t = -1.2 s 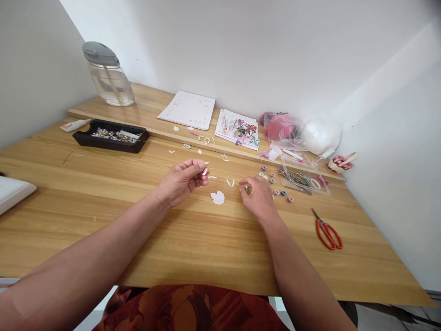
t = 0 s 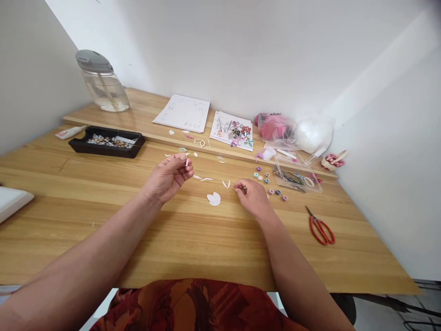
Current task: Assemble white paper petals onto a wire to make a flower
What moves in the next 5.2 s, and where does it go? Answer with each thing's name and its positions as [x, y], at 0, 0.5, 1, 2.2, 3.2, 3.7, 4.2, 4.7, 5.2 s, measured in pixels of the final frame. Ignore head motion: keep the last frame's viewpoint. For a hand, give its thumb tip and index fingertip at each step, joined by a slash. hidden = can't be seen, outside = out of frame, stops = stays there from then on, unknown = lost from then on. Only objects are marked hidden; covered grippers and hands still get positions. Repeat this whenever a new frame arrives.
thin wire with white paper petals: [187, 162] [168, 151] [165, 150] [157, 144] [153, 143] [148, 143] [159, 147] [171, 156] [171, 155]
left hand: [189, 158]/[186, 161] [169, 146]/[166, 149] [168, 146]/[165, 147] [158, 143]/[155, 143] [154, 142]/[152, 142] [148, 140]/[146, 141] [159, 145]/[159, 146] [170, 152]/[170, 153] [171, 152]/[171, 153]
right hand: [239, 189]/[235, 188] [243, 186]/[236, 185] [241, 187]/[237, 187] [239, 188]/[238, 184] [241, 188]/[242, 184] [246, 188]/[246, 189] [240, 185]/[238, 185] [237, 185]/[234, 188] [234, 187]/[231, 190]

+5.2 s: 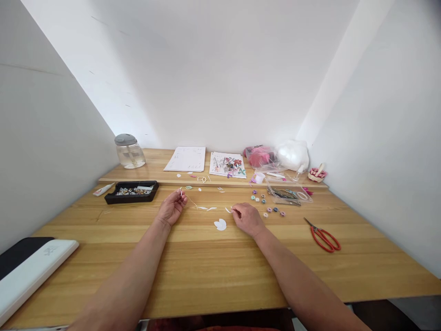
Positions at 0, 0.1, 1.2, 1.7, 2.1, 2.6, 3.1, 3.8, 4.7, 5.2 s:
thin wire with white paper petals: [181, 193] [181, 193] [184, 194] [184, 193] [185, 193] [185, 192] [185, 194] [200, 198] [197, 203] [206, 209]
left hand: [180, 191]/[181, 191] [180, 191]/[181, 191] [183, 192]/[182, 192] [183, 191]/[183, 192] [184, 191]/[183, 191] [184, 190]/[182, 192] [184, 190]/[182, 192] [201, 193]/[201, 194] [201, 198]/[199, 200] [208, 204]/[207, 205]
right hand: [235, 210]/[233, 214] [235, 210]/[233, 214] outside outside/[83, 328] outside/[77, 328] outside outside [228, 202]/[225, 203] [252, 213]/[248, 210] [217, 214]/[218, 198]

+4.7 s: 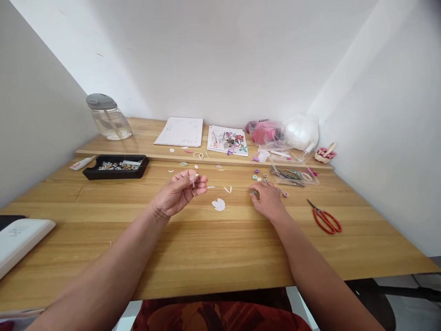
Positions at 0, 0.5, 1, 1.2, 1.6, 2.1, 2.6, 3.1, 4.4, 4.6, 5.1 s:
thin wire with white paper petals: [194, 182] [204, 190] [192, 175] [187, 173] [193, 176] [206, 187] [217, 195] [219, 197] stops
left hand: [198, 177]/[195, 178] [206, 184]/[205, 185] [194, 172]/[193, 174] [189, 169]/[189, 170] [194, 172]/[192, 176] [207, 182]/[206, 185] [219, 191]/[218, 195] [219, 191]/[218, 193] [218, 190]/[219, 191] [215, 184]/[218, 192] [219, 193]/[218, 193]
right hand: [254, 193]/[250, 190] [217, 196]/[218, 178] [222, 192]/[222, 198] [222, 194]/[222, 199] [225, 195]/[225, 200] [229, 191]/[227, 175] [219, 192]/[220, 188] [220, 190]/[222, 192] stops

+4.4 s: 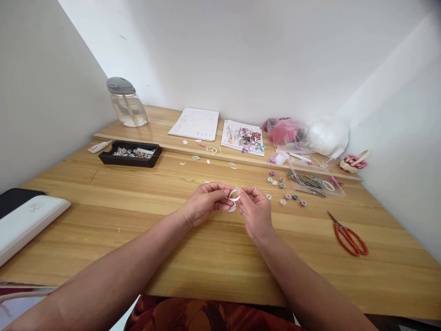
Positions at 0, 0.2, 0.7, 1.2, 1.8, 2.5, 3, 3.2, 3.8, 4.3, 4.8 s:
left hand: [232, 192]/[232, 192] [229, 184]/[230, 193] [233, 194]/[231, 194] [228, 184]/[231, 196] [232, 189]/[232, 189] [234, 193]/[232, 194] [236, 192]/[230, 195] [235, 192]/[230, 194] [230, 187]/[226, 191] [230, 194]/[225, 197] [232, 203]/[229, 203]
right hand: [238, 188]/[240, 192] [237, 190]/[239, 193] [237, 189]/[238, 194] [236, 190]/[239, 194] [236, 191]/[238, 194] [236, 189]/[238, 194] [236, 189]/[238, 194] [236, 189]/[239, 194] [231, 194]/[232, 197] [239, 195]/[235, 195] [234, 194]/[235, 194]

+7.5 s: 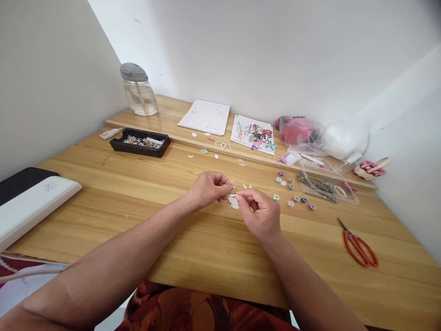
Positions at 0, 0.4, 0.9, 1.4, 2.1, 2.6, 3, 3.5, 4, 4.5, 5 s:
left hand: [236, 188]/[231, 189] [239, 198]/[235, 198] [235, 186]/[230, 188] [240, 197]/[235, 197] [239, 198]/[235, 199] [236, 187]/[230, 188] [238, 200]/[235, 201] [237, 188]/[230, 189] [234, 192]/[230, 192] [238, 191]/[232, 192] [235, 194]/[231, 195]
right hand: [239, 199]/[236, 198] [244, 190]/[244, 192] [237, 199]/[235, 199] [241, 192]/[242, 193] [243, 194]/[242, 194] [235, 198]/[234, 203] [242, 194]/[241, 197] [234, 197]/[235, 201] [239, 199]/[237, 202] [238, 193]/[240, 197] [244, 196]/[241, 196]

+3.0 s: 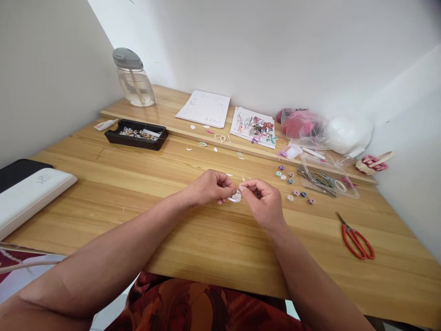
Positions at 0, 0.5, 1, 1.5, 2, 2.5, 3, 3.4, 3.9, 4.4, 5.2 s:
thin wire with white paper petals: [237, 192] [232, 187] [232, 190] [233, 189] [234, 190] [231, 184] [236, 192] [232, 184] [235, 191] [231, 185] [233, 188]
left hand: [237, 194]/[234, 195] [236, 181]/[229, 182] [233, 186]/[229, 186] [237, 184]/[231, 186] [234, 188]/[230, 189] [234, 179]/[229, 181] [238, 192]/[233, 194] [235, 179]/[229, 181] [236, 192]/[232, 193] [235, 179]/[228, 181] [237, 183]/[232, 185]
right hand: [241, 188]/[240, 190] [233, 191]/[234, 195] [238, 193]/[236, 195] [237, 186]/[239, 191] [243, 189]/[240, 189] [235, 189]/[235, 194] [242, 187]/[241, 189] [235, 188]/[235, 192] [241, 190]/[239, 190] [231, 192]/[232, 195] [235, 188]/[237, 192]

